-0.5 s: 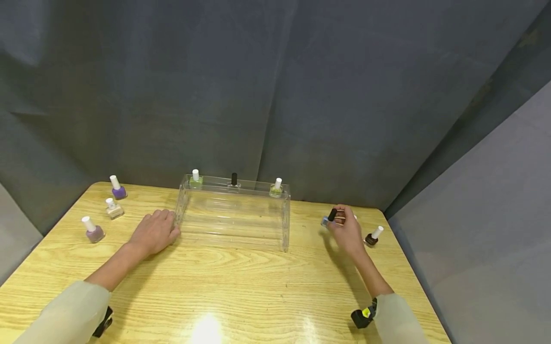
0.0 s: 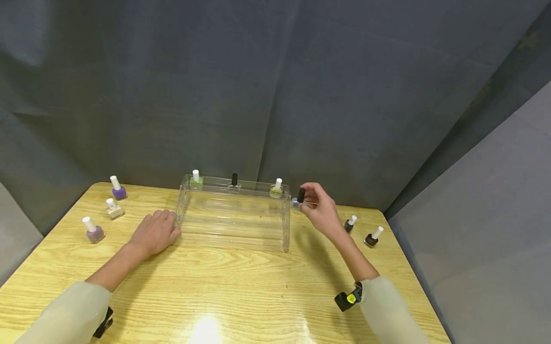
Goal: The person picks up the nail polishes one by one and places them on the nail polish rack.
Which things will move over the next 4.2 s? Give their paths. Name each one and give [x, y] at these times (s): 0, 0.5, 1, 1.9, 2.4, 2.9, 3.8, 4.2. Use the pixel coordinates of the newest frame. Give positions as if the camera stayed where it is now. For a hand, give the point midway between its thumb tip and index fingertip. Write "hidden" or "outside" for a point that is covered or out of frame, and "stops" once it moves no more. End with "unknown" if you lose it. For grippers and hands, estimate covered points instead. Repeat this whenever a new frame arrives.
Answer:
blue nail polish with black cap: [299, 199] [259, 193] [233, 193] [203, 191] [200, 193] [198, 195] [195, 197] [194, 197]
right hand: [307, 196] [268, 190] [242, 189] [213, 186] [210, 188] [208, 190] [204, 192] [210, 190]

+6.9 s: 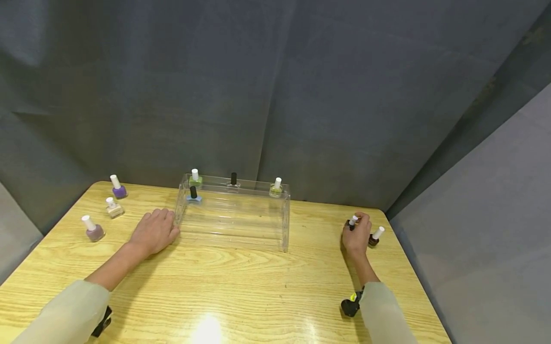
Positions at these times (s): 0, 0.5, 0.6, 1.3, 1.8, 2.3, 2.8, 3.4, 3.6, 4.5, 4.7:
black nail polish with white cap: [351, 224] [350, 223] [348, 222] [317, 199] [290, 192] [266, 188] [246, 193] [234, 196] stops
right hand: [358, 219] [357, 220] [355, 218] [327, 196] [301, 189] [277, 185] [258, 188] [246, 193] stops

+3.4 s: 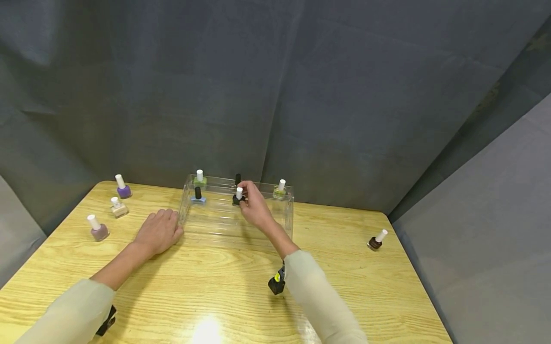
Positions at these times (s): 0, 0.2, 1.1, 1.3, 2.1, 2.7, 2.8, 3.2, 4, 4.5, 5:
right hand: [250, 194] [249, 195] [248, 197] [248, 197] [259, 195] [305, 191] [312, 191] [345, 195] [384, 225] [384, 235] [384, 234]

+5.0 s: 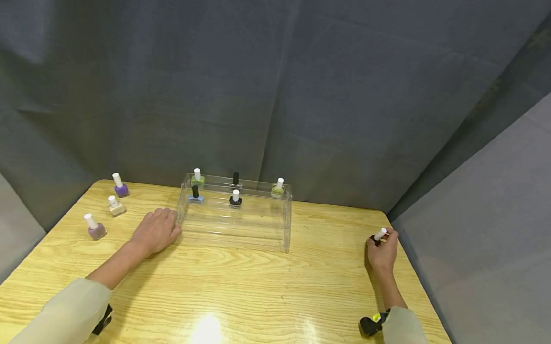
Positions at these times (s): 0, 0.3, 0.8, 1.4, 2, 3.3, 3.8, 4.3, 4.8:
dark maroon nail polish with white cap: [377, 237] [374, 234] [354, 218] [314, 200] [285, 194] [275, 199] stops
right hand: [383, 233] [379, 229] [358, 215] [320, 198] [291, 192] [281, 195] [285, 194] [304, 203] [296, 231]

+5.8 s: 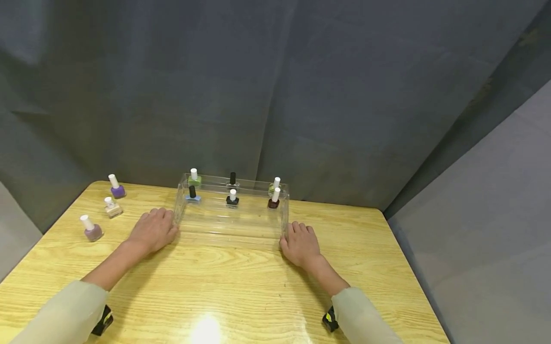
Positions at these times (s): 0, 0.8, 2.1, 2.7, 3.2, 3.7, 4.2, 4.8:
mauve nail polish with white cap: [91, 229] hidden [97, 222] [130, 210] [158, 204] [173, 204] [180, 207] [188, 211]
left hand: [184, 222] [109, 205] [116, 224] [144, 209] [171, 203] [185, 204] [193, 204] [199, 209]

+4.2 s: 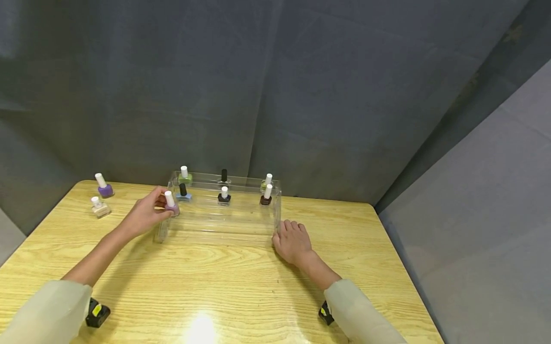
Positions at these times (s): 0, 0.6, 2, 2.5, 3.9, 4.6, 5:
cream nail polish with white cap: [100, 207] [100, 207] [100, 207] [100, 207] [101, 207] [109, 208] [112, 205]
left hand: [184, 203] [190, 207] [155, 198] [105, 197] [114, 205] [124, 205] [127, 202]

